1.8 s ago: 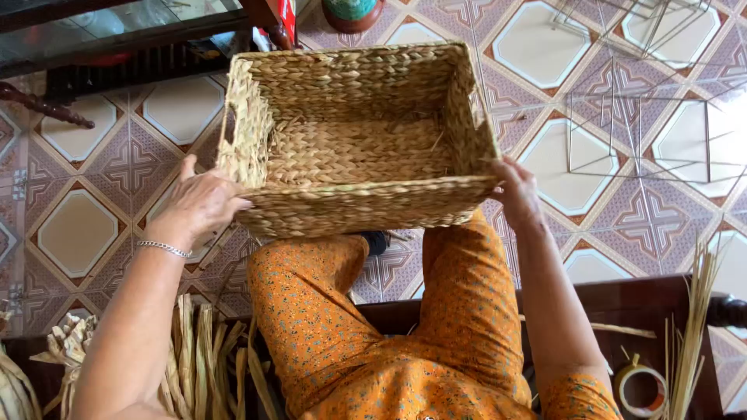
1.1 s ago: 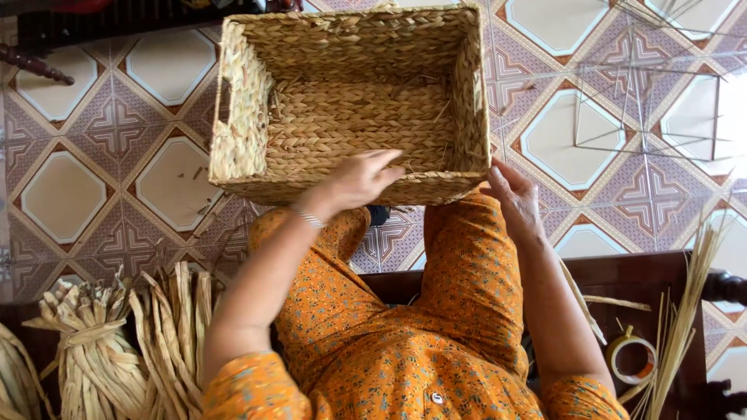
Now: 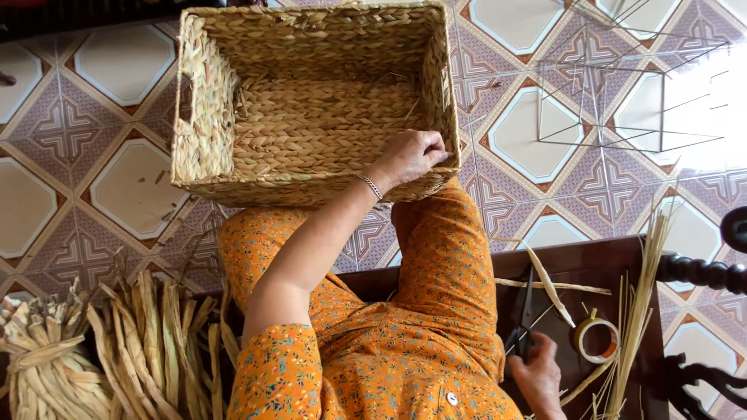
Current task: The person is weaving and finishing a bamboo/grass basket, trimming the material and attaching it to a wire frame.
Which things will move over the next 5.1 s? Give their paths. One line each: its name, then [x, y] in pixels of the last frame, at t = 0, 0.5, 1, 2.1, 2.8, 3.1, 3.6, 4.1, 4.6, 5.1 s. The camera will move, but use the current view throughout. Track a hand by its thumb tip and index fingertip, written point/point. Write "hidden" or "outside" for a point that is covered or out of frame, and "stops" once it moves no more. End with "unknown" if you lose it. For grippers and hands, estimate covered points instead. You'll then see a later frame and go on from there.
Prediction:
large black scissors: [523, 327] [505, 254] [491, 222] [500, 202] [481, 139] [480, 132] [415, 172] [401, 173] [383, 164] [340, 166]
left hand: [447, 155]/[439, 154] [440, 140]/[434, 142] [441, 139]/[436, 141] [476, 161]/[445, 183] [279, 144]/[263, 158] [290, 171]/[293, 169] [305, 181]/[303, 179] [315, 154]/[308, 157] [259, 142]/[246, 140] [257, 160]/[252, 165]
right hand: [515, 355]/[538, 336] [554, 281]/[494, 269] [548, 228]/[479, 235] [507, 215]/[484, 205] [463, 151]/[473, 135] [465, 158]/[478, 134] [419, 191]/[411, 158] [397, 196]/[390, 164] [385, 189]/[377, 153] [339, 182]/[332, 157]

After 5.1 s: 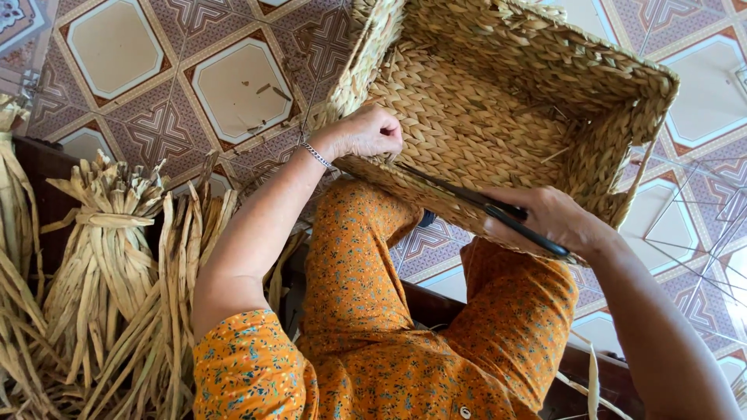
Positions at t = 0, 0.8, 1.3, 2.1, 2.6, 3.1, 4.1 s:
woven rectangular basket with handle slots: [493, 123] [493, 121] [487, 120] [488, 111] [511, 112] [505, 134] [515, 149]
large black scissors: [488, 207] [507, 201] [531, 208] [649, 193] [657, 204] [662, 156] [433, 269]
left hand: [397, 149]/[390, 151] [398, 161]/[370, 170] [386, 170]/[370, 169] [367, 74]/[345, 87] [361, 97]/[356, 107] [377, 183]/[371, 171] [390, 181]/[388, 189]
right hand: [485, 226]/[482, 192] [496, 213]/[497, 192] [527, 221]/[531, 209] [611, 212]/[646, 206] [642, 207]/[648, 203] [649, 167]/[658, 159] [437, 278]/[430, 303]

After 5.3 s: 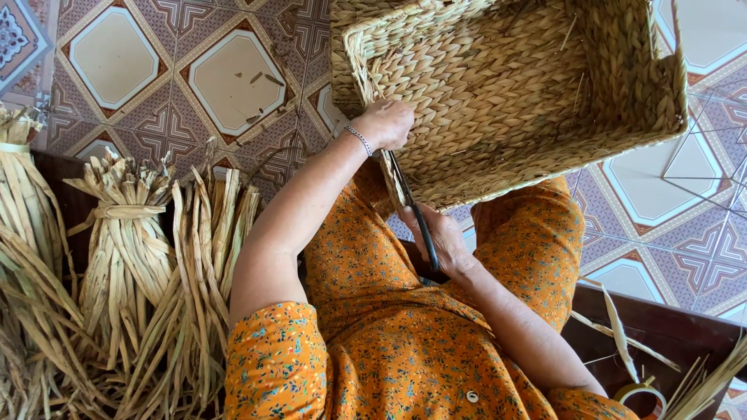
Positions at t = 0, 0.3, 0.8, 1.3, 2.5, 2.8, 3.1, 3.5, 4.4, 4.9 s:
woven rectangular basket with handle slots: [511, 91] [511, 89] [512, 92] [514, 91] [516, 88] [513, 85] [511, 84] [506, 88] [482, 95] [481, 96]
large black scissors: [416, 212] [413, 210] [424, 210] [420, 210] [448, 207] [449, 206] [449, 205] [545, 187] [502, 82] [495, 79]
left hand: [385, 130]/[392, 134] [395, 134]/[391, 139] [389, 96]/[409, 93] [387, 115]/[383, 119] outside/[433, 1] outside outside outside [437, 23]/[442, 28] [439, 24]/[442, 29]
right hand: [407, 211]/[405, 213] [410, 209]/[406, 216] [415, 209]/[413, 212] [417, 210]/[412, 215] [454, 207]/[440, 226] [454, 207]/[445, 237] [458, 209]/[449, 243] [538, 203]/[524, 218] [489, 104]/[509, 76] [481, 100]/[498, 78]

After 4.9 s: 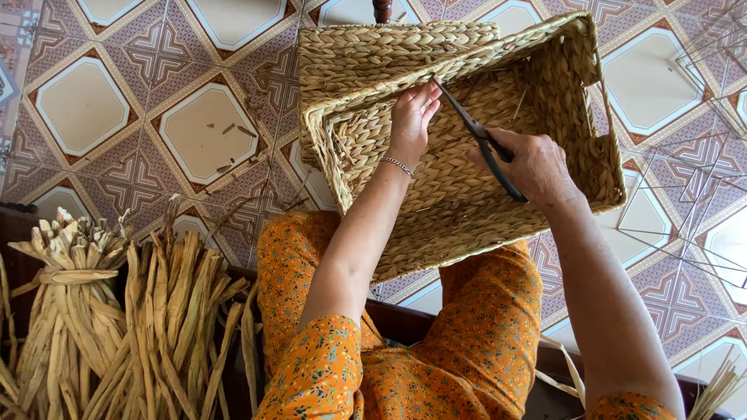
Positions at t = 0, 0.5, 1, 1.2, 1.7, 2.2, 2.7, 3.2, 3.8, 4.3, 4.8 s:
woven rectangular basket with handle slots: [465, 146] [466, 148] [467, 145] [467, 134] [480, 132] [462, 134] [453, 142] stops
large black scissors: [481, 138] [475, 140] [485, 170] [566, 173] [685, 193] [575, 163] [458, 121] [453, 116] [458, 121] [453, 119] [452, 118]
left hand: [427, 83]/[429, 87] [428, 85]/[433, 88] [424, 102]/[421, 106] [429, 119]/[430, 118] [424, 69]/[430, 76] [415, 79]/[418, 87] [405, 91]/[410, 98] stops
right hand: [470, 155]/[483, 136] [467, 153]/[476, 138] [480, 185]/[491, 167] [553, 183]/[571, 170] [665, 195]/[680, 196] [571, 183]/[586, 155] [445, 146]/[463, 121] [446, 145]/[468, 119] [446, 147]/[471, 123] [442, 145]/[462, 125] [439, 145]/[465, 126]

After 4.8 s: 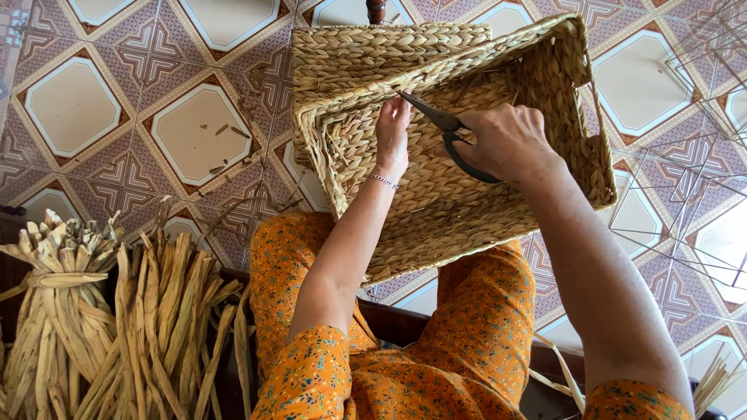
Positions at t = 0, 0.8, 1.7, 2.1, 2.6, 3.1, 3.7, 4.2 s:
woven rectangular basket with handle slots: [455, 147] [467, 135] [463, 149] [469, 143] [454, 146] [476, 144] [651, 187] [566, 283]
large black scissors: [451, 125] [696, 173] [622, 281] [665, 233] [643, 207] [648, 219] [666, 294] [655, 361]
left hand: [405, 98]/[410, 103] [505, 191]/[473, 201] [549, 192]/[545, 199] [527, 171]/[519, 174] [616, 142]/[603, 140] [634, 146]/[610, 146] [625, 156]/[639, 143] [526, 250]/[542, 249]
right hand: [437, 152]/[464, 133] [672, 182]/[677, 176] [609, 305]/[634, 272] [639, 238]/[661, 226] [634, 204]/[642, 202] [655, 218]/[627, 218] [671, 308]/[639, 293] [656, 388]/[635, 347]

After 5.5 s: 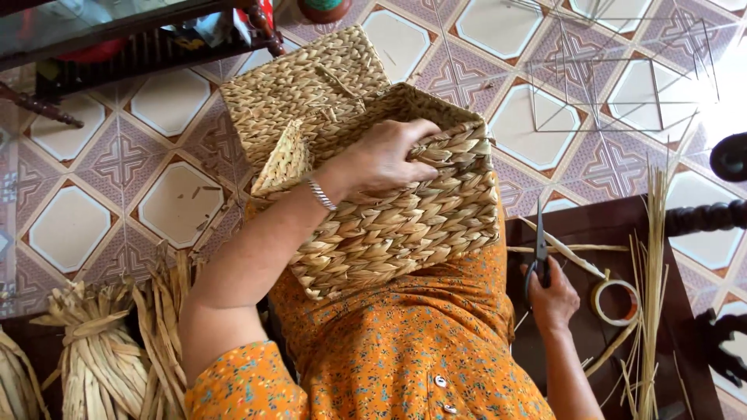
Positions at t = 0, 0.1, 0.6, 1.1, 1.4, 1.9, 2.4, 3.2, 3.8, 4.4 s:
large black scissors: [540, 254] [536, 259] [534, 258] [528, 256] [526, 260] [519, 261] [506, 264] stops
left hand: [435, 174]/[435, 129] [442, 167]/[441, 132] [431, 164]/[429, 153] [437, 154]/[441, 129] [375, 187]/[385, 163] [374, 189]/[378, 174] [338, 195]/[339, 180] [352, 213]/[345, 203] [354, 221]/[359, 201] [375, 198]/[376, 175]
right hand: [524, 266]/[549, 255] [524, 272]/[546, 260] [525, 271]/[544, 259] [517, 282]/[539, 263] [514, 284]/[535, 268] [444, 224]/[437, 218] [395, 218]/[375, 198] [390, 223]/[365, 205] [395, 225]/[367, 208] [416, 223]/[413, 196]

